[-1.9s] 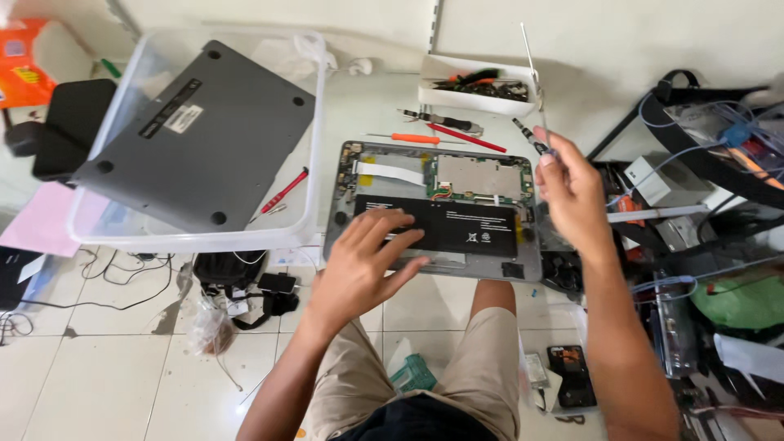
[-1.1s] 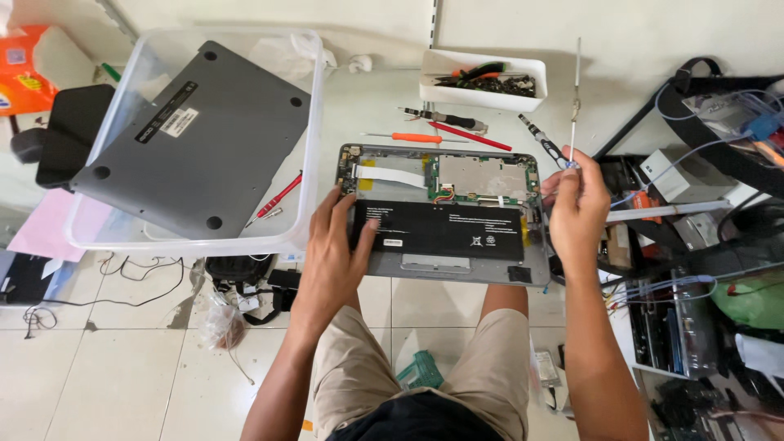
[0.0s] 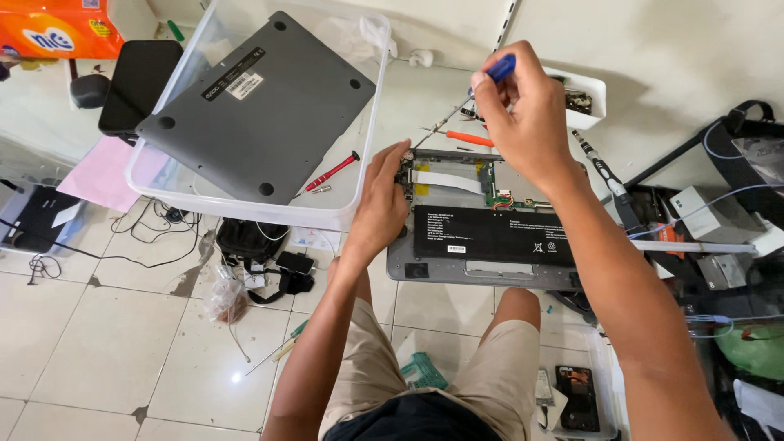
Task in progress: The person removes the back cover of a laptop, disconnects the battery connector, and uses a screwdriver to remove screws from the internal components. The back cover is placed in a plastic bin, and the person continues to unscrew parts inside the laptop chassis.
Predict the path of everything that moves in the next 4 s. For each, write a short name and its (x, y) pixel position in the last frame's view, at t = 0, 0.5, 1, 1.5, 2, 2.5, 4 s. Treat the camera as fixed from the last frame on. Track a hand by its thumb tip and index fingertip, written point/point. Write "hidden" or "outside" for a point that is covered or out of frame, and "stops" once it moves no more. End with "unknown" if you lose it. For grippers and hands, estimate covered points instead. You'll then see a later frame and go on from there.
blue-handled long screwdriver: (466, 102) (458, 92) (440, 93) (432, 95) (423, 94) (409, 125) (431, 99)
right hand: (480, 76)/(487, 80) (466, 64)/(475, 71) (435, 72)/(481, 67) (439, 67)/(449, 74) (414, 68)/(427, 62) (420, 18)/(422, 59) (432, 74)/(435, 59)

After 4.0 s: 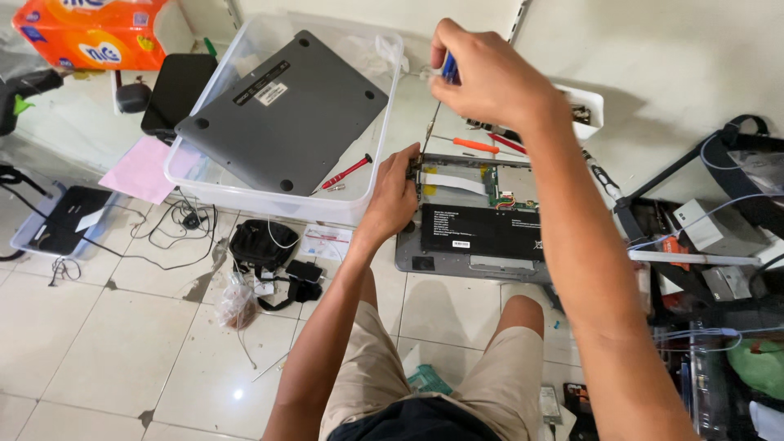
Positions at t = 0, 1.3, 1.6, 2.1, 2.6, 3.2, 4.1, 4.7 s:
blue-handled long screwdriver: (439, 104) (450, 103) (466, 117) (479, 115) (474, 98) (460, 85) (436, 79) (436, 80)
open laptop chassis with black battery: (488, 219) (490, 217) (493, 217) (503, 219) (491, 212) (482, 209) stops
left hand: (402, 185)/(417, 148) (406, 180)/(423, 148) (410, 179)/(424, 150) (482, 289)/(456, 185) (455, 263)/(429, 182) (444, 263)/(418, 182) (395, 172)/(389, 136) (386, 163)/(377, 136)
right hand: (440, 81)/(442, 69) (445, 66)/(457, 83) (463, 94)/(471, 102) (480, 91)/(485, 95) (477, 78)/(481, 90) (459, 61)/(469, 74) (431, 51)/(440, 47) (420, 43)/(440, 47)

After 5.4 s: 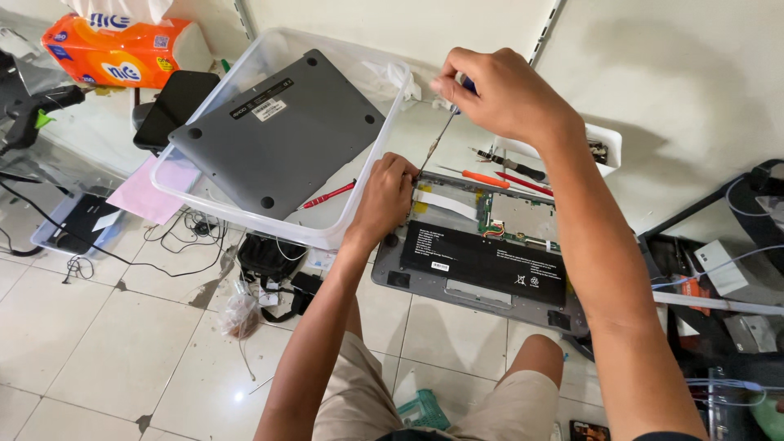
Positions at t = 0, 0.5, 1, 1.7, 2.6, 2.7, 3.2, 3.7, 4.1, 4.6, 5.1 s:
blue-handled long screwdriver: (448, 121) (447, 125) (452, 128) (461, 125) (443, 115) (442, 115) (439, 115) (435, 116) (426, 114) (431, 114) (432, 117)
left hand: (404, 175)/(414, 178) (417, 175)/(414, 176) (415, 176)/(413, 177) (442, 145)/(441, 149) (417, 149)/(433, 137) (418, 149)/(432, 136) (415, 151)/(431, 137) (406, 159)/(425, 134) (413, 157)/(424, 146) (420, 159)/(428, 154) (420, 159)/(428, 158)
right hand: (440, 85)/(453, 89) (455, 116)/(447, 95) (450, 109)/(453, 108) (458, 109)/(473, 105) (440, 95)/(451, 88) (440, 95)/(450, 86) (439, 96)/(448, 83) (430, 91)/(445, 82) (415, 90)/(436, 86) (430, 90)/(436, 83) (426, 97)/(446, 90)

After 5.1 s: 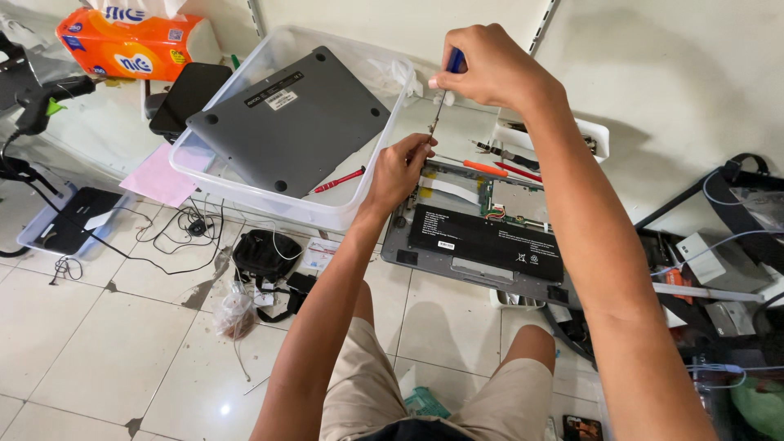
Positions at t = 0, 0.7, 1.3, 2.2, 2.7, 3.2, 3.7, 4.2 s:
left hand: (426, 146)/(433, 146) (401, 173)/(421, 149) (400, 170)/(418, 157) stops
right hand: (434, 85)/(453, 79) (433, 82)/(436, 87) (426, 64)/(452, 78) (423, 82)/(448, 81) (453, 89)/(440, 71) (434, 79)/(448, 82) (441, 72)/(449, 80) (445, 82)/(450, 76)

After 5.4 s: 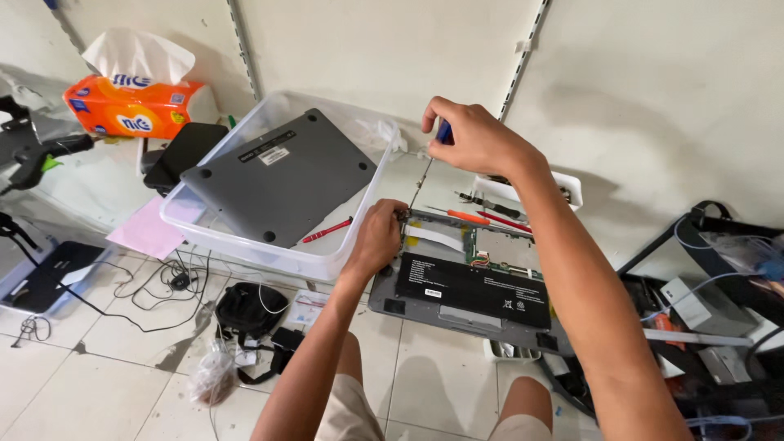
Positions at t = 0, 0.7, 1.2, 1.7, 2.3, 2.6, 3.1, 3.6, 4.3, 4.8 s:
blue-handled long screwdriver: (429, 165) (451, 160) (430, 169) (431, 163) (427, 162) (420, 163) (410, 163) (407, 164) (416, 166) (414, 169)
left hand: (392, 218)/(406, 210) (398, 209)/(402, 207) (413, 200)/(421, 191) (396, 213)/(414, 183) (393, 212)/(411, 185) (391, 210)/(409, 185) (386, 215)/(405, 192) (388, 215)/(405, 192) (390, 220)/(401, 215) (387, 224)/(399, 211)
right hand: (432, 149)/(434, 134) (463, 137)/(461, 131) (432, 146)/(432, 138) (438, 131)/(443, 136) (430, 132)/(436, 136) (421, 132)/(427, 133) (406, 141)/(419, 143) (390, 132)/(412, 138) (410, 130)/(418, 137) (419, 150)/(412, 132)

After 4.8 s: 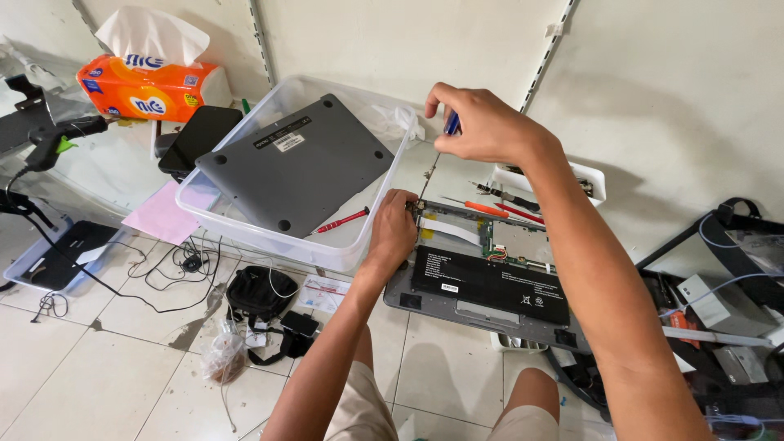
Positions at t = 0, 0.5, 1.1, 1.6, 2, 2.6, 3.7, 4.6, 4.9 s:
blue-handled long screwdriver: (436, 159) (439, 157) (445, 155) (445, 157) (452, 153) (481, 153) (453, 157) (434, 148) (433, 152)
left hand: (402, 214)/(415, 202) (402, 213)/(416, 201) (403, 213)/(415, 200) (401, 214)/(415, 199) (404, 213)/(415, 199) (422, 195)/(422, 192) (405, 205)/(426, 175) (406, 205)/(422, 177) (406, 210)/(419, 187)
right hand: (442, 140)/(435, 120) (442, 129)/(437, 122) (449, 119)/(451, 120) (444, 138)/(449, 123) (463, 136)/(462, 120) (499, 124)/(497, 115) (466, 120)/(469, 131) (431, 123)/(448, 121) (436, 125)/(442, 128)

